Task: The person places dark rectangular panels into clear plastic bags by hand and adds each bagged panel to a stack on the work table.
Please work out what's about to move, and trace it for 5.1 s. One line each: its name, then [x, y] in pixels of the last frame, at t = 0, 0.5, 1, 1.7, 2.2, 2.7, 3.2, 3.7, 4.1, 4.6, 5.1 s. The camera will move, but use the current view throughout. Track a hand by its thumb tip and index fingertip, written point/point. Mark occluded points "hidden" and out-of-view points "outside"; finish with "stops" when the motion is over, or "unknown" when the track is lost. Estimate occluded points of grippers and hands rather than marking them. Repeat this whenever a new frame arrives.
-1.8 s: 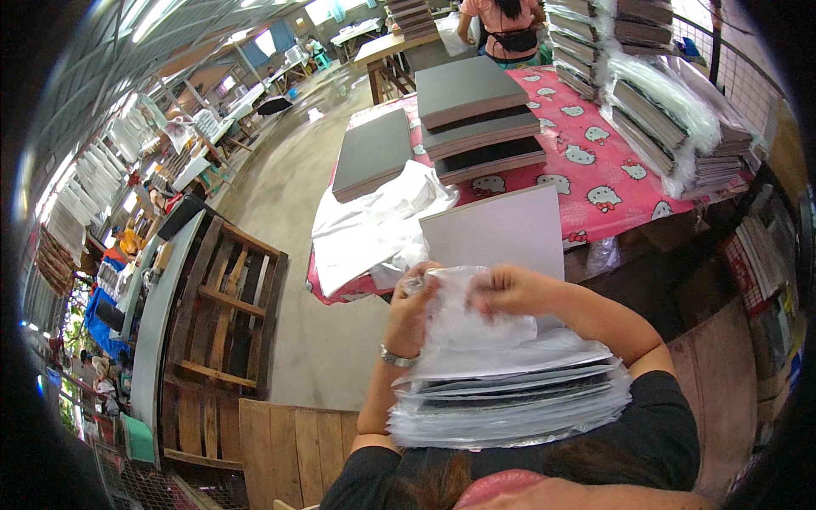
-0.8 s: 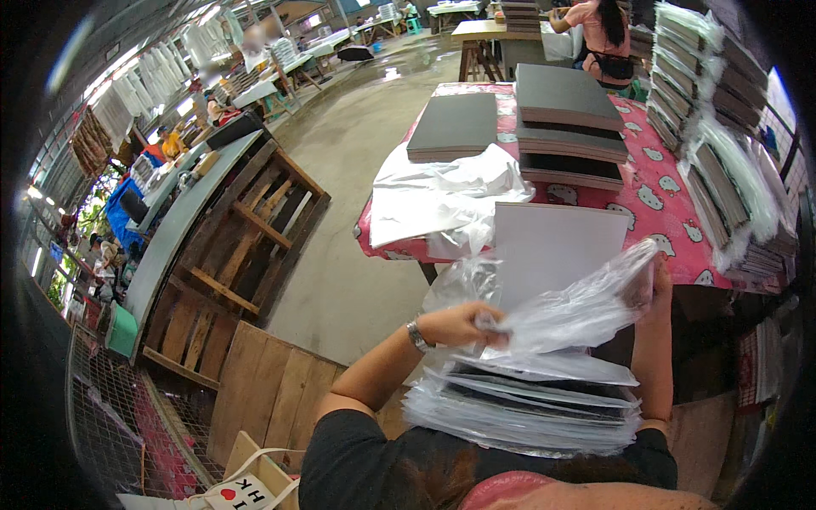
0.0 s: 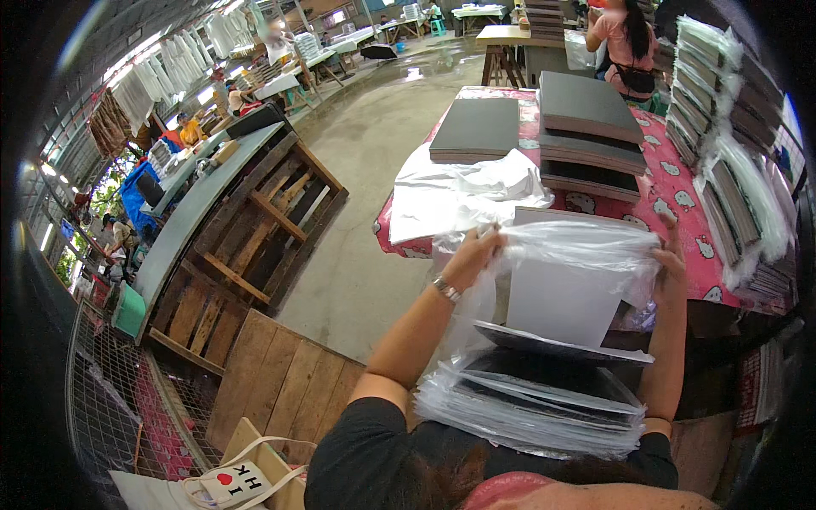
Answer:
clear plastic bag: [576, 252] [576, 290] [578, 338] [550, 356] hidden hidden hidden hidden hidden hidden hidden
black and white rectangular panel: [565, 287] [569, 296] [575, 333] [550, 354] hidden hidden hidden hidden hidden hidden hidden
clear plastic bag: hidden hidden hidden hidden [469, 283] [511, 279] [524, 291] [529, 276] [532, 321] [567, 317] [593, 314]
left hand: [500, 242]/[506, 230] [506, 275]/[510, 253] [508, 331]/[506, 327] [471, 333]/[473, 319] [521, 284]/[527, 265] [541, 274]/[544, 249] [545, 278]/[543, 243] [553, 278]/[549, 258] [510, 296]/[515, 307] [505, 335]/[515, 327] [510, 342]/[517, 334]
right hand: [655, 263]/[654, 217] [648, 291]/[645, 278] [656, 352]/[655, 334] [605, 344]/[605, 339] [554, 329]/[553, 297] [566, 264]/[566, 254] [574, 266]/[574, 249] [573, 247]/[570, 246] [623, 318]/[609, 316] [653, 275]/[648, 271] [669, 267]/[661, 255]

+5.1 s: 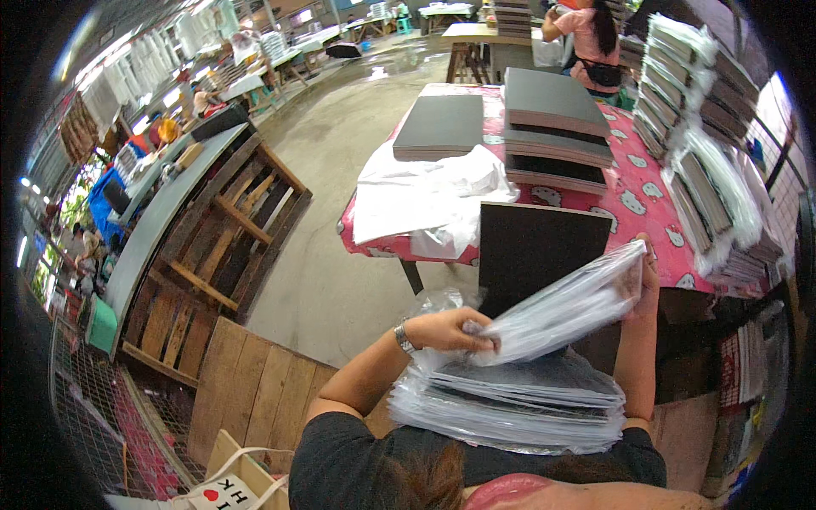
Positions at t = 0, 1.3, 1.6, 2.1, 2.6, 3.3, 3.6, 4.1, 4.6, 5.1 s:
clear plastic bag: [564, 306] [550, 316] [528, 339] [502, 342] [515, 361] [534, 354] [527, 373] [530, 364] stops
black and white rectangular panel: [538, 255] [543, 326] [528, 342] [502, 344] [515, 361] [534, 354] [527, 373] [530, 364] stops
clear plastic bag: hidden hidden hidden hidden hidden [431, 320] [466, 343] [469, 291] [500, 254] [498, 259]
left hand: [481, 339]/[488, 330] [463, 293]/[458, 292] [467, 322]/[466, 326] [441, 321]/[441, 315] [459, 246]/[469, 244] [449, 335]/[448, 332] [460, 327]/[454, 327] [453, 261]/[449, 261] [454, 210]/[457, 239] [440, 226]/[448, 252]
right hand: [640, 256]/[631, 245] [627, 324]/[624, 312] [596, 343]/[590, 336] [600, 314]/[583, 315] [517, 309]/[511, 292] [529, 353]/[508, 341] [528, 364]/[514, 354] [476, 313]/[472, 248] [551, 245]/[554, 226] [542, 238]/[534, 242]

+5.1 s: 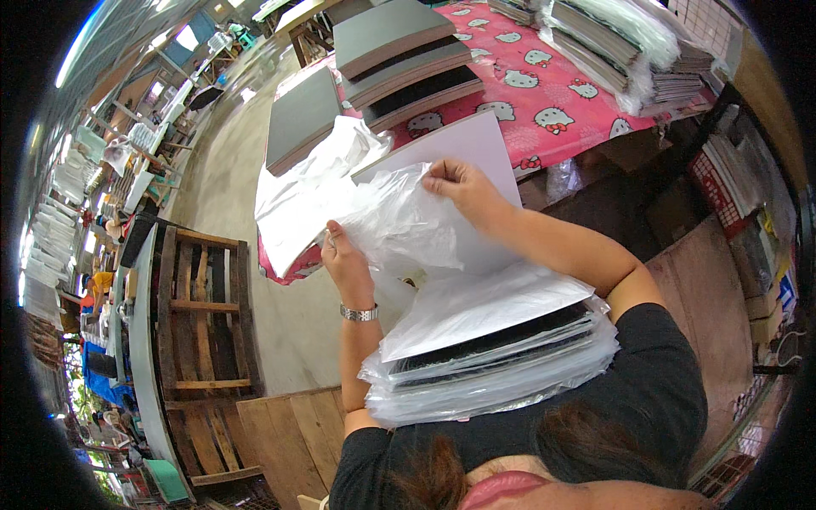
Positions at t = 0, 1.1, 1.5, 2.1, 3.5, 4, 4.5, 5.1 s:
clear plastic bag: [398, 219] [458, 237] [445, 235] [447, 254] [438, 198] [462, 260] [457, 274] hidden
black and white rectangular panel: [469, 217] [469, 217] [469, 217] [469, 217] [454, 218] [462, 260] [457, 274] hidden
left hand: [328, 223]/[351, 241] [400, 235]/[387, 217] [400, 234]/[394, 231] [384, 300]/[393, 275] [369, 229]/[353, 198] [408, 278]/[412, 280] [385, 273]/[393, 262] [411, 250]/[398, 200]
right hand: [425, 176]/[425, 181] [460, 185]/[472, 180] [473, 153]/[469, 159] [525, 183]/[524, 179] [521, 162]/[502, 130] [541, 228]/[531, 225] [521, 259]/[505, 261] [443, 215]/[420, 174]

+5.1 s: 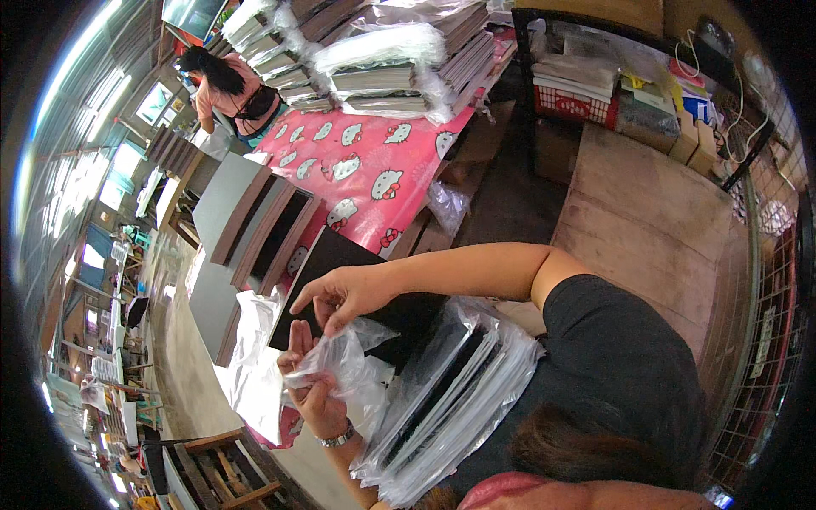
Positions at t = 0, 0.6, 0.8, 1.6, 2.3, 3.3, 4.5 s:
clear plastic bag: [342, 367] [375, 346] [359, 348] [330, 386] [355, 362] [335, 366] [376, 356]
black and white rectangular panel: [363, 303] [363, 303] [363, 303] [363, 303] [363, 303] [363, 303] [400, 350]
left hand: [332, 379]/[297, 351] [327, 358]/[292, 339] [326, 357]/[292, 341] [279, 388]/[282, 384] [339, 414]/[348, 404] [294, 415]/[298, 386] [336, 406]/[346, 405]
right hand: [336, 340]/[302, 319] [317, 326]/[318, 327] [314, 310]/[335, 312] [398, 375]/[395, 374] [353, 272]/[367, 291] [391, 296]/[358, 294] [416, 276]/[405, 273]

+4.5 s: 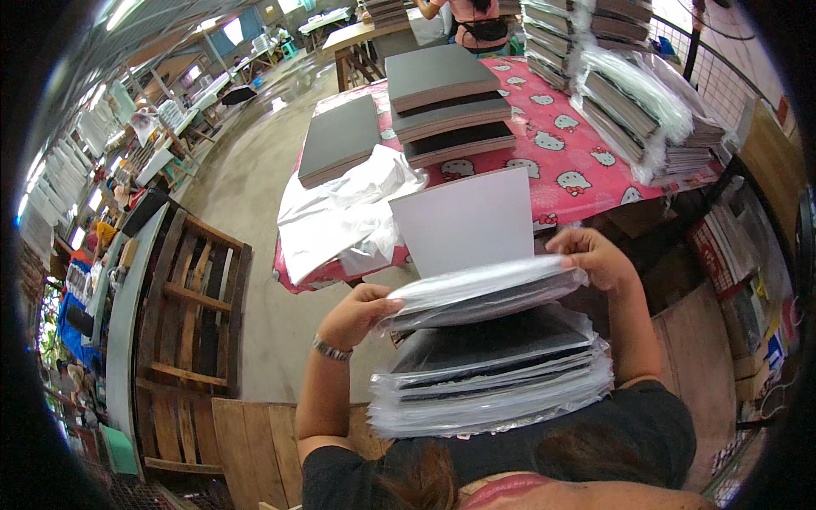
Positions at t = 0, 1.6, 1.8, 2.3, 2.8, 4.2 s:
clear plastic bag: [482, 291] [490, 339] stops
black and white rectangular panel: [485, 303] [490, 339] stops
clear plastic bag: hidden [401, 295] [405, 266] [433, 269] [464, 250] [443, 272]
left hand: [399, 300]/[404, 306] [392, 273]/[388, 262] [404, 233]/[405, 214] [437, 214]/[451, 217] [428, 218]/[447, 240] [436, 251]/[426, 237]
right hand: [564, 263]/[553, 253] [428, 281]/[408, 240] [440, 230]/[433, 225] [438, 224]/[433, 221] [475, 188]/[489, 196] [449, 239]/[448, 229]

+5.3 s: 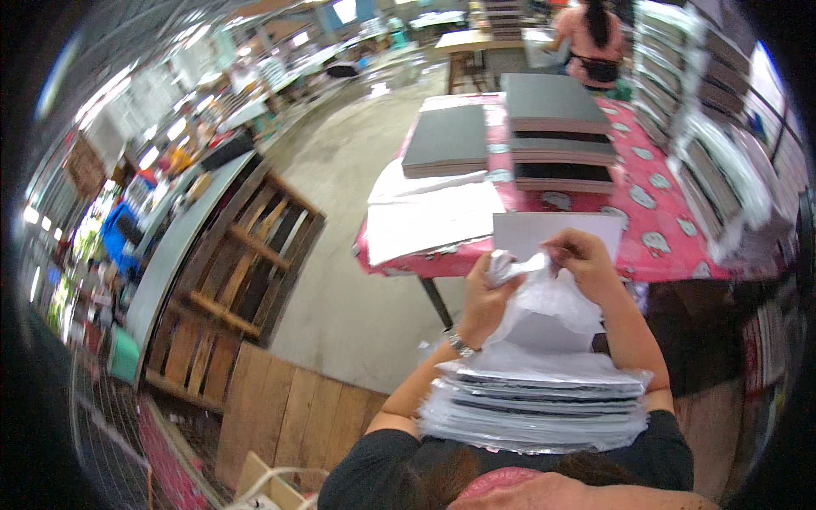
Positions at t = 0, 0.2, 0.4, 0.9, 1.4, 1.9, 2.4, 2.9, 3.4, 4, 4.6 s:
clear plastic bag: [542, 296] [533, 300] [546, 302] [532, 306] [551, 306] [516, 307] [498, 313] [493, 291] [537, 329] [538, 321] [517, 309]
left hand: [524, 276]/[514, 263] [518, 272]/[514, 268] [523, 270]/[519, 268] [471, 280]/[476, 292] [471, 327]/[480, 328] [446, 295]/[465, 301] [426, 295]/[451, 292] [417, 306]/[434, 303] [502, 335]/[504, 337] [512, 332]/[513, 332] [449, 282]/[465, 279]
right hand: [550, 253]/[544, 249] [547, 254]/[545, 255] [553, 240]/[554, 246] [599, 266]/[583, 272] [600, 263]/[594, 262] [601, 304]/[595, 296] [583, 293]/[576, 291] [561, 233]/[551, 219] [478, 136]/[461, 100] [441, 142]/[441, 130] [572, 329]/[556, 328]

